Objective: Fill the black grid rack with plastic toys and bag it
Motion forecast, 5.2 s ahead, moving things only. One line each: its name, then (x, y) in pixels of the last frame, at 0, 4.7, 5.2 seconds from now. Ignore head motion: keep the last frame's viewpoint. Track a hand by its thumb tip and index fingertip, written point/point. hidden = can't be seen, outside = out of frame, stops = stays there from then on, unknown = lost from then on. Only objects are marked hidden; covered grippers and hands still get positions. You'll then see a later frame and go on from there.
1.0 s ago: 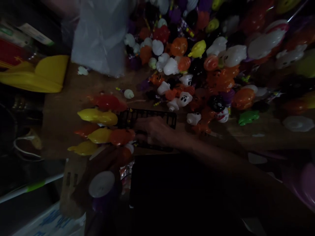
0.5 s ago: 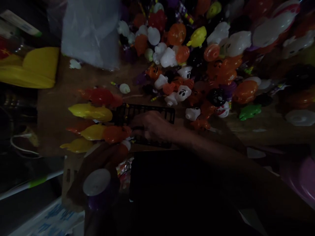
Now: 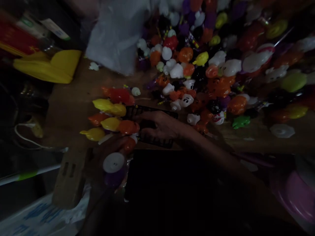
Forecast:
white and purple stick toy: (114, 167) (184, 128) (154, 137)
white toy with red markings: hidden (258, 50) (174, 107)
left hand: (123, 150)/(126, 141) (205, 130)/(197, 125) (171, 135)/(170, 134)
right hand: (138, 132)/(130, 126) (226, 83)/(234, 93) (167, 133)/(169, 124)

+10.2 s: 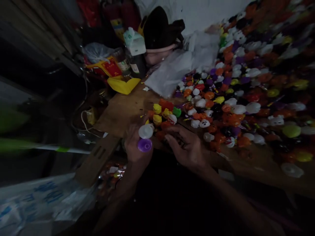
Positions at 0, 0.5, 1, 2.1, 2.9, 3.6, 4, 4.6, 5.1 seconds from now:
white and purple stick toy: (145, 137) (186, 153) (216, 164) (233, 145) stops
white snowman toy with yellow collar: hidden hidden hidden (253, 113) (160, 140) (152, 127) (151, 131) (160, 115) (160, 115)
right hand: (165, 136)/(162, 133) (176, 160)/(170, 160) (286, 147)/(274, 149) (244, 123)/(247, 126) (179, 130)/(176, 128) (155, 128)/(158, 128) (158, 129)/(155, 129) (168, 115)/(166, 109) (167, 119)/(163, 115)

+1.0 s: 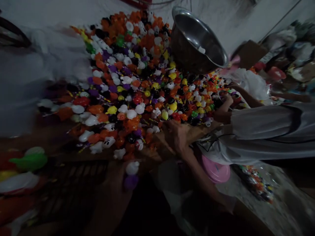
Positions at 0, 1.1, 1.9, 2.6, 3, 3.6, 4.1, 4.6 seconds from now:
white and purple stick toy: (131, 174) (135, 147) stops
white snowman toy with yellow collar: hidden (126, 114) outside hidden outside outside outside hidden
left hand: (128, 172)/(132, 160) (120, 146)/(126, 125) outside (42, 218)/(41, 189) (31, 224)/(30, 198) outside outside (4, 219)/outside
right hand: (163, 125)/(161, 129) (123, 126)/(132, 126) outside unknown

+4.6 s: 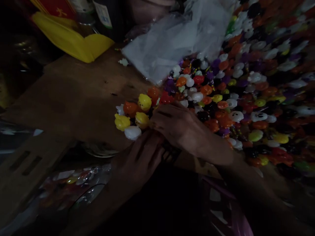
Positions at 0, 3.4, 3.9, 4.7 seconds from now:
right hand: (156, 121)/(152, 127) (252, 147)/(251, 147) (260, 120)/(253, 116) (161, 114)/(162, 118)

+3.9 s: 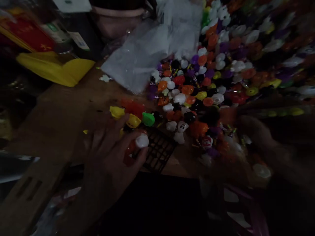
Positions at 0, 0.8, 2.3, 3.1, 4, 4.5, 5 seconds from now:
red horned stick toy: hidden hidden hidden (241, 96) (137, 175) (121, 166) (121, 174)
white ghost toy with purple collar: hidden hidden hidden hidden hidden (161, 146) (142, 145)
left hand: (141, 143)/(144, 134) (139, 146)/(143, 140) unknown
right hand: (236, 117)/(230, 113) (137, 125)/(141, 128) (251, 104)/(259, 105) (279, 107)/(276, 107) unknown

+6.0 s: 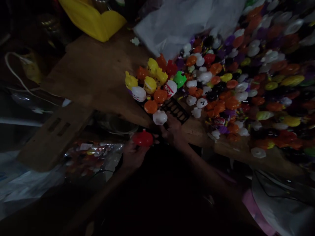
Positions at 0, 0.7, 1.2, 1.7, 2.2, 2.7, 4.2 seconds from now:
red horned stick toy: (143, 139) (146, 140) (161, 138) (190, 109) (183, 99) (176, 106) (177, 98)
white ghost toy with purple collar: (160, 117) (156, 114) (158, 117) (161, 116) (159, 118) (160, 124) (157, 122)
left hand: (155, 139)/(154, 138) (155, 140)/(153, 140) (162, 142)/(158, 141) (160, 131)/(168, 118) (164, 123)/(169, 107) (168, 121)/(171, 110) (168, 121)/(165, 110)
right hand: (155, 121)/(154, 119) (153, 120)/(155, 120) (166, 139)/(163, 133) (173, 116)/(171, 118) (168, 110)/(168, 118) (164, 112)/(165, 117) (225, 123)/(224, 122)

